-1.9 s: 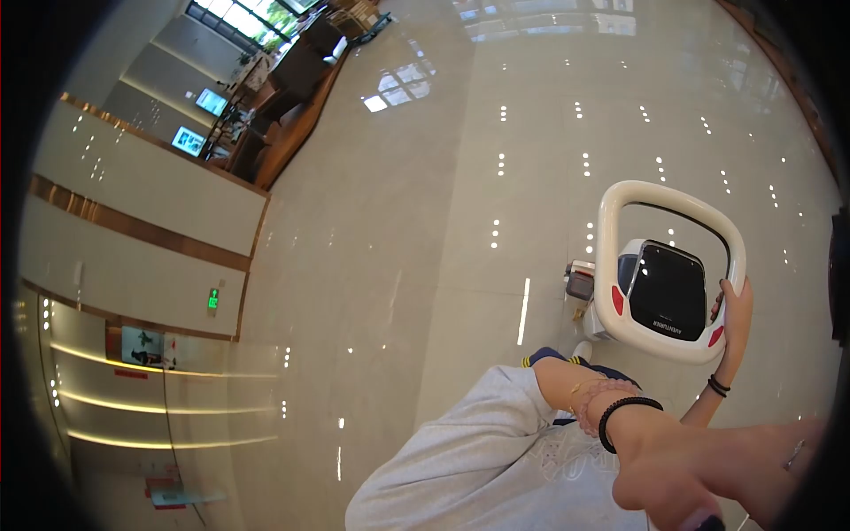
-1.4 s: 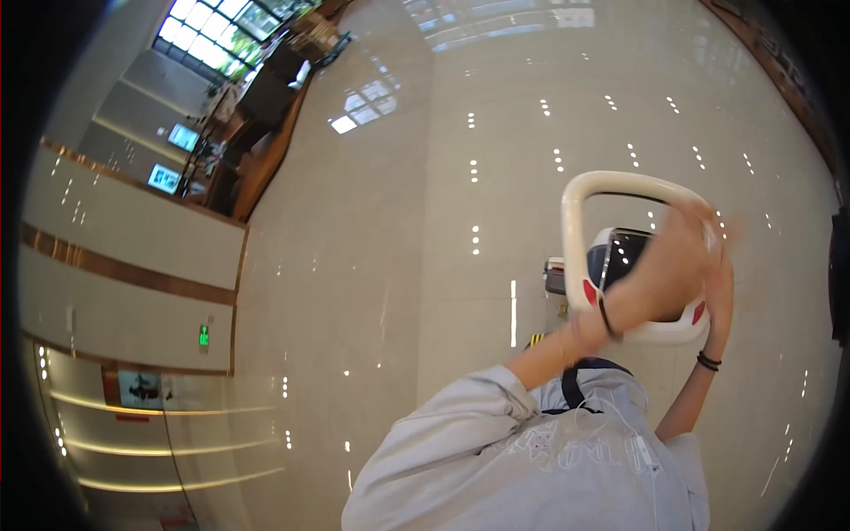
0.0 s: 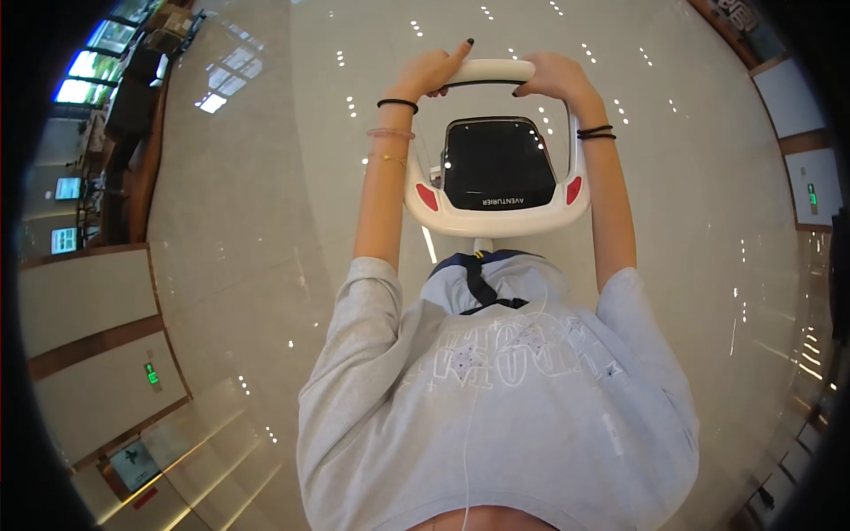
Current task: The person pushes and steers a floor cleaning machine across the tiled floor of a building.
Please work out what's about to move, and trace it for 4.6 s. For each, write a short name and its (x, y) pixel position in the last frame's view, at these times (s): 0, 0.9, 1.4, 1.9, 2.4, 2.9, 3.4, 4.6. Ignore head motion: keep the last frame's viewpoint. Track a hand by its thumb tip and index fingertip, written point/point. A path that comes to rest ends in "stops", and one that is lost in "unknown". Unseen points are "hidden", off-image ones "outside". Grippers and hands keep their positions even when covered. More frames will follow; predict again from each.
white floor cleaning machine: (497, 162) (505, 186) (508, 181) (520, 187) (524, 182) (524, 183) (500, 157) (486, 127)
left hand: (471, 47)/(450, 82) (449, 73)/(439, 113) (466, 90)/(437, 105) (466, 119)/(440, 115) (448, 120)/(436, 114) (465, 113)/(446, 110) (439, 93)/(421, 93) (431, 76)/(418, 72)
right hand: (520, 96)/(523, 77) (512, 107)/(511, 85) (509, 93)/(507, 84) (505, 93)/(505, 86) (503, 87)/(504, 79) (511, 90)/(516, 80) (480, 71)/(484, 62) (477, 54)/(482, 48)

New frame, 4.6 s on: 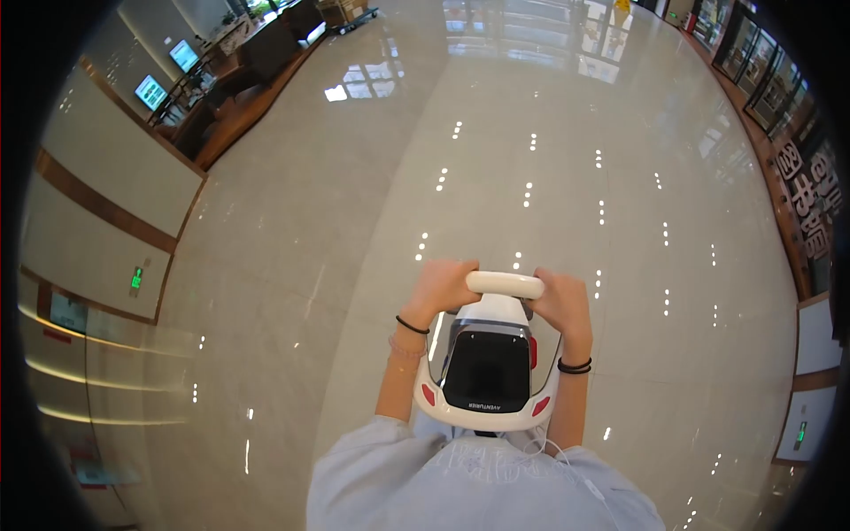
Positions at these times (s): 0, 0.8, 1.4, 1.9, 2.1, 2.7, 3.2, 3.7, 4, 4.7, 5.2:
white floor cleaning machine: (487, 368) (510, 290) (487, 230) (468, 210) (475, 211) (480, 197) (480, 190) (481, 180) (473, 186) (464, 175) (447, 173)
left hand: (478, 292)/(470, 278) (487, 222)/(483, 211) (471, 172)/(462, 162) (452, 155)/(441, 146) (450, 158)/(439, 151) (450, 158)/(438, 153) (450, 153)/(441, 145) (449, 137)/(440, 133) (439, 140)/(431, 134) (438, 138)/(426, 131) (422, 139)/(412, 133)
right hand: (529, 293)/(538, 288) (537, 219)/(542, 213) (512, 169)/(517, 161) (489, 155)/(494, 146) (487, 153)/(494, 146) (487, 145)/(489, 140) (486, 140)/(486, 134) (480, 131)/(481, 122) (468, 130)/(467, 119) (465, 123)/(464, 118) (447, 125)/(446, 118)

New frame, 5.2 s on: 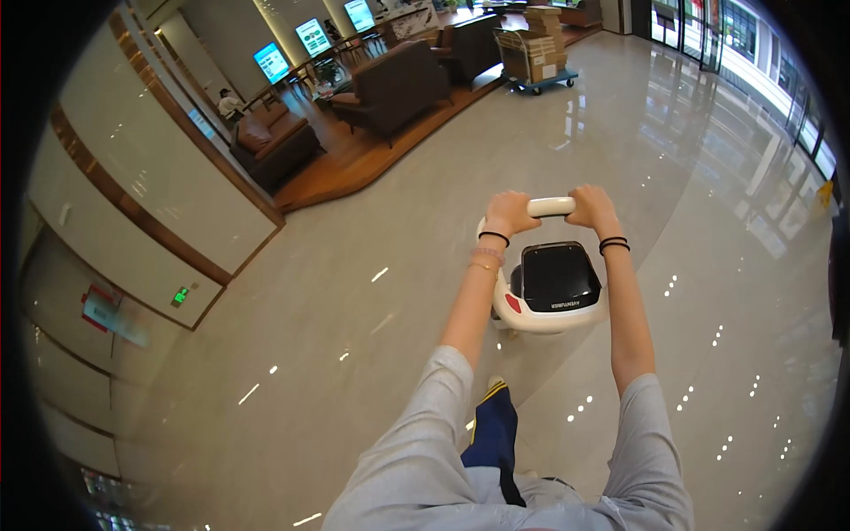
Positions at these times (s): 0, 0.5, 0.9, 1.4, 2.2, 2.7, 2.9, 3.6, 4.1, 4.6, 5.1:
white floor cleaning machine: (552, 279) (543, 281) (531, 259) (537, 247) (540, 243) (542, 259) (541, 261) (473, 307) (401, 317) (342, 322) (358, 341)
left hand: (536, 224)/(526, 211) (526, 226)/(520, 215) (512, 213)/(505, 203) (523, 194)/(517, 187) (539, 191)/(539, 183) (539, 202)/(540, 191) (543, 202)/(545, 191) (524, 259)/(536, 244) (452, 282)/(466, 269) (388, 291)/(402, 284) (392, 305)/(407, 292)
right hand: (572, 216)/(574, 207) (562, 224)/(567, 216) (546, 210)/(549, 201) (554, 198)/(558, 189) (571, 200)/(578, 194) (573, 211)/(582, 202) (579, 213)/(588, 205) (547, 301)/(562, 304) (454, 325)/(473, 328) (377, 329)/(393, 335) (379, 336)/(399, 343)

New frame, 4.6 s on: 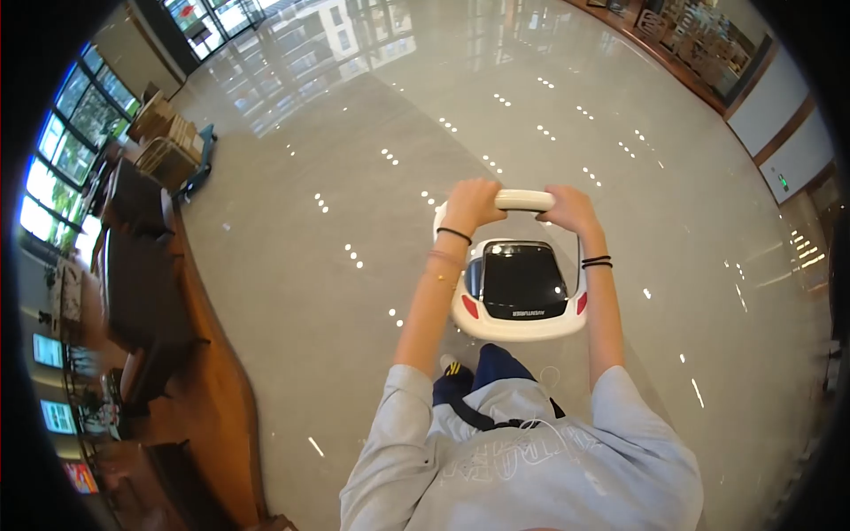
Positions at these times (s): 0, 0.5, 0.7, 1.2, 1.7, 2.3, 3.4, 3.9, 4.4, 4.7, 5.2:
white floor cleaning machine: (519, 280) (533, 266) (530, 268) (439, 216) (446, 264) (445, 257) (443, 282) (444, 285) (441, 288) (436, 284) (426, 266)
left hand: (502, 213)/(495, 199) (515, 209)/(506, 194) (526, 208)/(519, 189) (472, 144)/(473, 124) (478, 187)/(482, 164) (529, 209)/(538, 189) (536, 235)/(549, 220) (542, 246)/(555, 233) (539, 251)/(553, 239) (535, 259)/(546, 245) (528, 260)/(542, 250)
right hand: (541, 218)/(548, 202) (550, 213)/(555, 196) (561, 219)/(571, 204) (513, 167)/(529, 155) (528, 213)/(545, 203) (550, 260)/(568, 263) (547, 288)/(572, 294) (542, 304)/(565, 317) (536, 310)/(559, 324) (530, 319)/(548, 334) (514, 329)/(529, 344)

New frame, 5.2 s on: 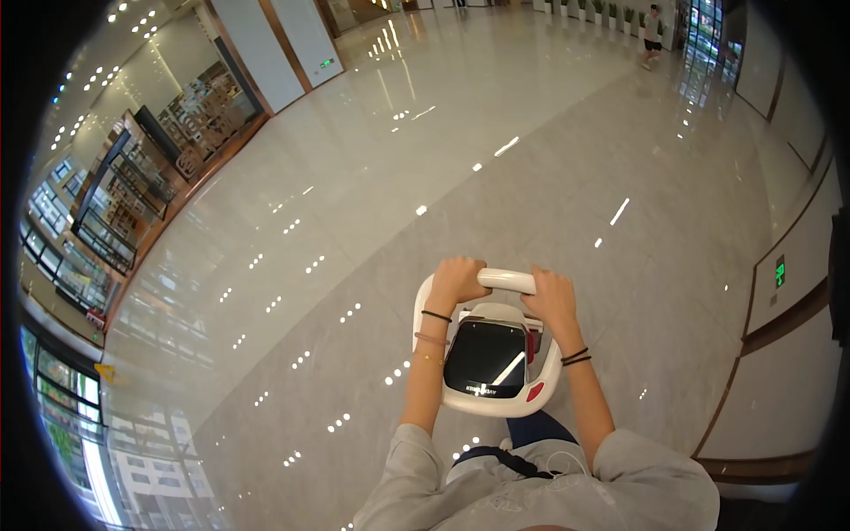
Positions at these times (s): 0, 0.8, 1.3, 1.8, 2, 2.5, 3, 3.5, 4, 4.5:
white floor cleaning machine: (487, 357) (477, 357) (494, 330) (536, 265) (541, 263) (562, 251) (602, 225) (619, 196) (632, 159) (623, 138)
left hand: (485, 287)/(478, 278) (500, 297)/(490, 286) (518, 267)/(512, 256) (551, 212)/(547, 205) (559, 214)/(557, 206) (578, 206)/(575, 200) (611, 180)/(610, 174) (625, 157)/(623, 152) (630, 130)/(629, 125) (626, 111)/(623, 107)
right hand: (527, 292)/(536, 281) (531, 318)/(543, 307) (550, 285)/(561, 276) (581, 226)/(591, 222) (589, 231)/(599, 228) (602, 224)/(613, 219) (636, 195)/(643, 191) (646, 167)/(651, 165) (649, 136)/(651, 134) (641, 122)/(645, 120)

